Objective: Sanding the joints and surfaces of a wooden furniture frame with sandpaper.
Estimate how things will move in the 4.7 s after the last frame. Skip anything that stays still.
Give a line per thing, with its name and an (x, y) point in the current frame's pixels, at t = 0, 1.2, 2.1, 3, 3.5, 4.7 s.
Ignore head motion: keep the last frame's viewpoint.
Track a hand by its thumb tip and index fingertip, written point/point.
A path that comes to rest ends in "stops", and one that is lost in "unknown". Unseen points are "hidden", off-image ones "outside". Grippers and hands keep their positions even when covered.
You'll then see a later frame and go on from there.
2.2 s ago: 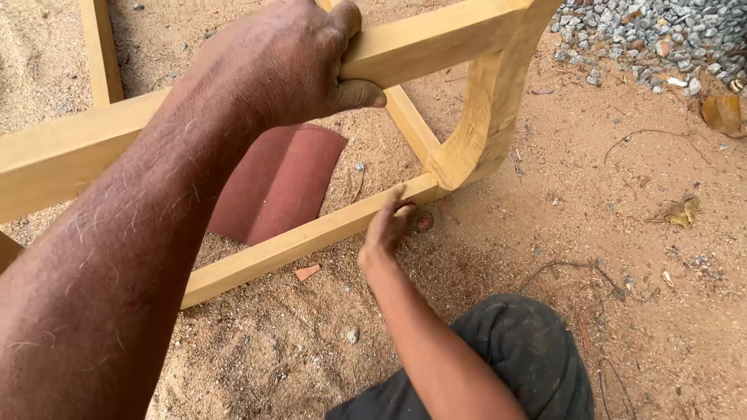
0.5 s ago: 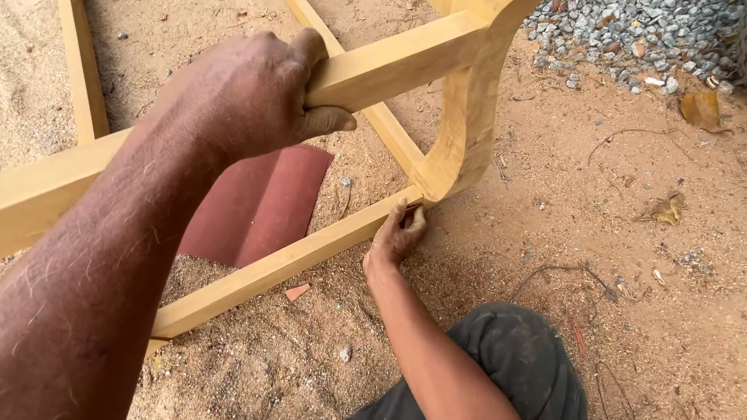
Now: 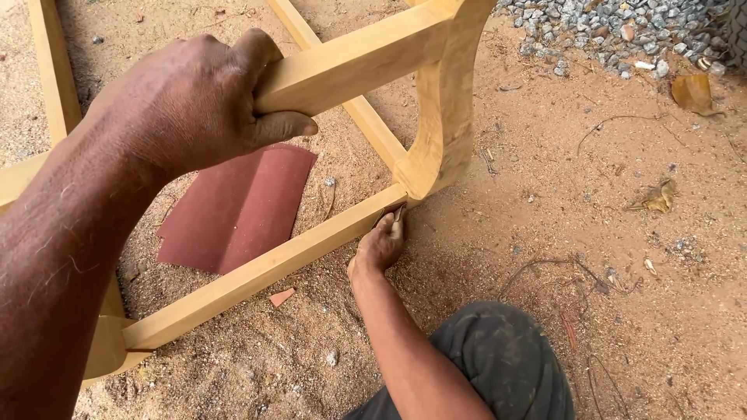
left hand: (298, 130)/(254, 73) (311, 135)/(261, 73) (299, 137)/(260, 80) (300, 141)/(263, 89) (299, 140)/(260, 83) (299, 128)/(254, 78)

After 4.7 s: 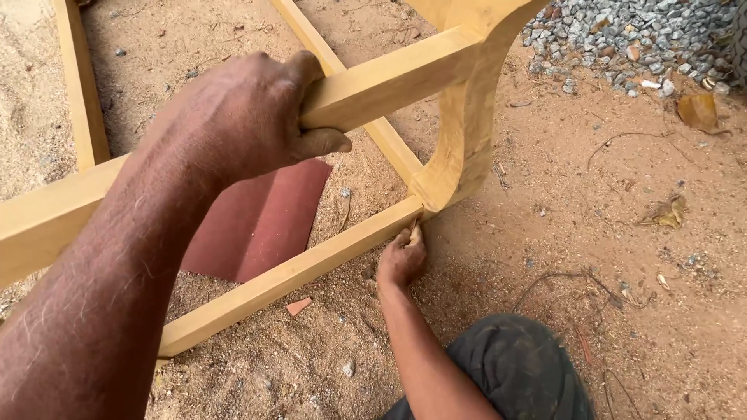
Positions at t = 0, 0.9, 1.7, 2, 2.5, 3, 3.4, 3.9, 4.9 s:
left hand: (341, 146)/(299, 98) (330, 158)/(297, 101) (322, 164)/(291, 104) (318, 164)/(288, 109) (318, 157)/(291, 104) (320, 160)/(294, 111) (319, 160)/(294, 107) (319, 155)/(287, 103) (333, 159)/(301, 98)
right hand: (412, 235)/(412, 226) (410, 229)/(416, 212) (409, 223)/(420, 209) (410, 227)/(420, 213) (415, 224)/(422, 208) (407, 231)/(413, 216) (412, 230)/(418, 213) (412, 231)/(418, 214) (404, 237)/(411, 227)

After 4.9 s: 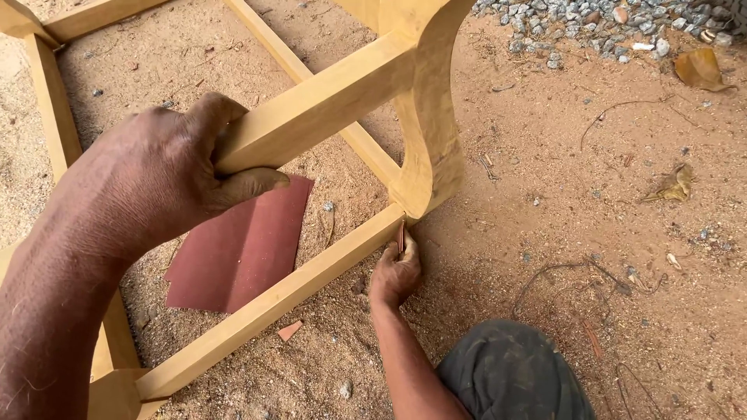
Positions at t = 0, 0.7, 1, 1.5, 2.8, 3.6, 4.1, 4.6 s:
small folded piece of red sandpaper: (402, 237) (402, 224) (390, 241) (383, 233) (396, 234) (382, 243) (348, 262) (362, 249)
left hand: (273, 185)/(231, 125) (269, 185)/(227, 133) (284, 174)/(246, 132) (271, 180)/(234, 139) (284, 181)/(239, 138) (285, 182)/(241, 126) (289, 187)/(237, 133) (281, 186)/(234, 132)
right hand: (394, 244)/(401, 233) (394, 236)/(402, 221) (383, 247)/(393, 233) (378, 255)/(384, 229) (401, 242)/(409, 226) (378, 252)/(389, 236) (342, 268)/(364, 245) (346, 254)/(386, 230)

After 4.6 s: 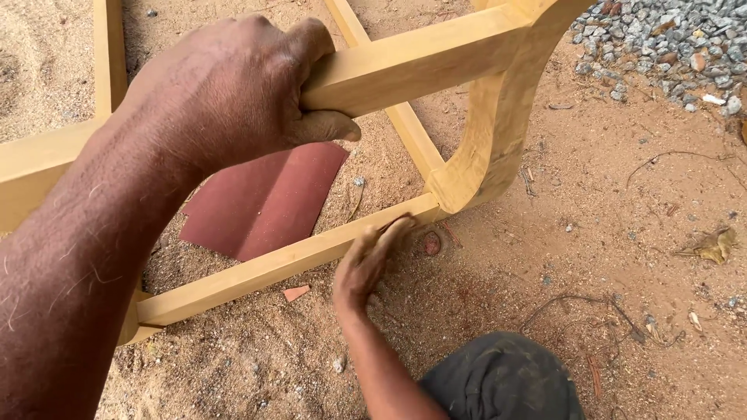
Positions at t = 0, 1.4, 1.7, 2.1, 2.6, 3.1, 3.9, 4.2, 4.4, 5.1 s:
small folded piece of red sandpaper: (383, 231) (364, 232) (361, 230) (400, 212) (357, 231) (405, 214) (386, 219) (345, 246) (402, 217) (386, 227)
left hand: (337, 141)/(300, 69) (335, 135)/(296, 66) (338, 130)/(295, 65) (340, 128)/(300, 64) (340, 129)/(302, 66) (340, 137)/(306, 73) (337, 131)/(314, 68) (338, 137)/(317, 62) (345, 139)/(318, 76) (343, 133)/(315, 78)
right hand: (368, 232)/(409, 217) (331, 247)/(382, 226) (326, 249)/(377, 229) (367, 220)/(418, 208) (324, 253)/(374, 227) (365, 225)/(411, 211) (368, 225)/(406, 213) (321, 251)/(376, 230) (378, 211)/(426, 205) (379, 214)/(416, 216)

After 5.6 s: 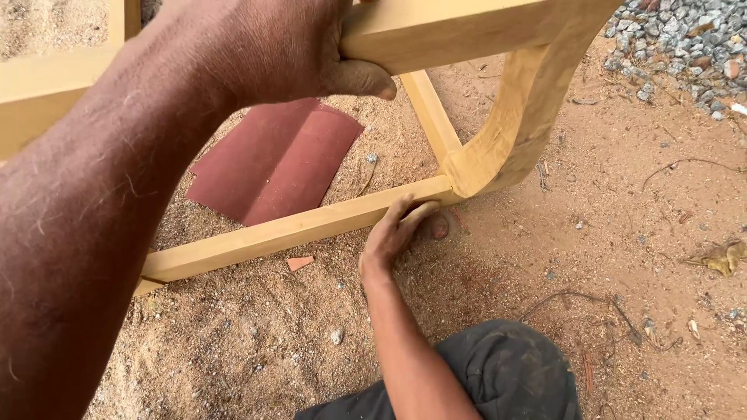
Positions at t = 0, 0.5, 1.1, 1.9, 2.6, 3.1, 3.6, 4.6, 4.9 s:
small folded piece of red sandpaper: (411, 208) (355, 224) (404, 202) (317, 239) (230, 277) (263, 322) (318, 201) (262, 314) (295, 350)
left hand: (374, 106)/(354, 24) (383, 107)/(364, 20) (382, 112)/(361, 29) (405, 98)/(386, 23) (161, 289)/(148, 276) (234, 322)/(225, 320) outside outside outside
right hand: (409, 198)/(435, 203) (347, 222)/(399, 213) (382, 202)/(429, 199) (246, 234)/(298, 229) (239, 295)/(260, 261) (309, 319)/(290, 290) (321, 227)/(326, 206) (252, 339)/(283, 282) (280, 367)/(291, 332)

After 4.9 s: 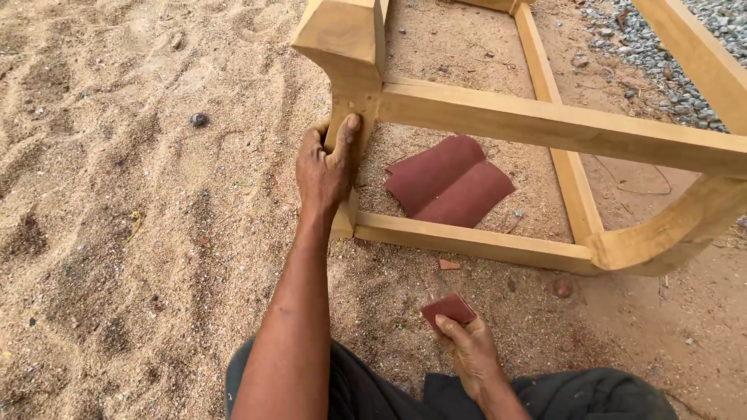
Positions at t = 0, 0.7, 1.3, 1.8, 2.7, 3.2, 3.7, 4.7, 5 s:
small folded piece of red sandpaper: (447, 314) (406, 271) (371, 236) (377, 233) (377, 234) (378, 231) (371, 228) (371, 224) (371, 221)
left hand: (352, 120)/(336, 128) (361, 189)/(349, 194) (394, 235)/(372, 241) (392, 229)/(370, 241) (382, 226)/(369, 241) (389, 224)/(372, 239) (390, 219)/(371, 235) (387, 214)/(368, 229) (396, 208)/(370, 222)
right hand: (439, 318)/(441, 302) (406, 237)/(407, 230) (383, 241)/(389, 231) (381, 239)/(388, 233) (388, 236)/(395, 228) (390, 236)/(387, 230) (386, 233)/(385, 228) (383, 224)/(390, 219) (381, 221)/(385, 216)

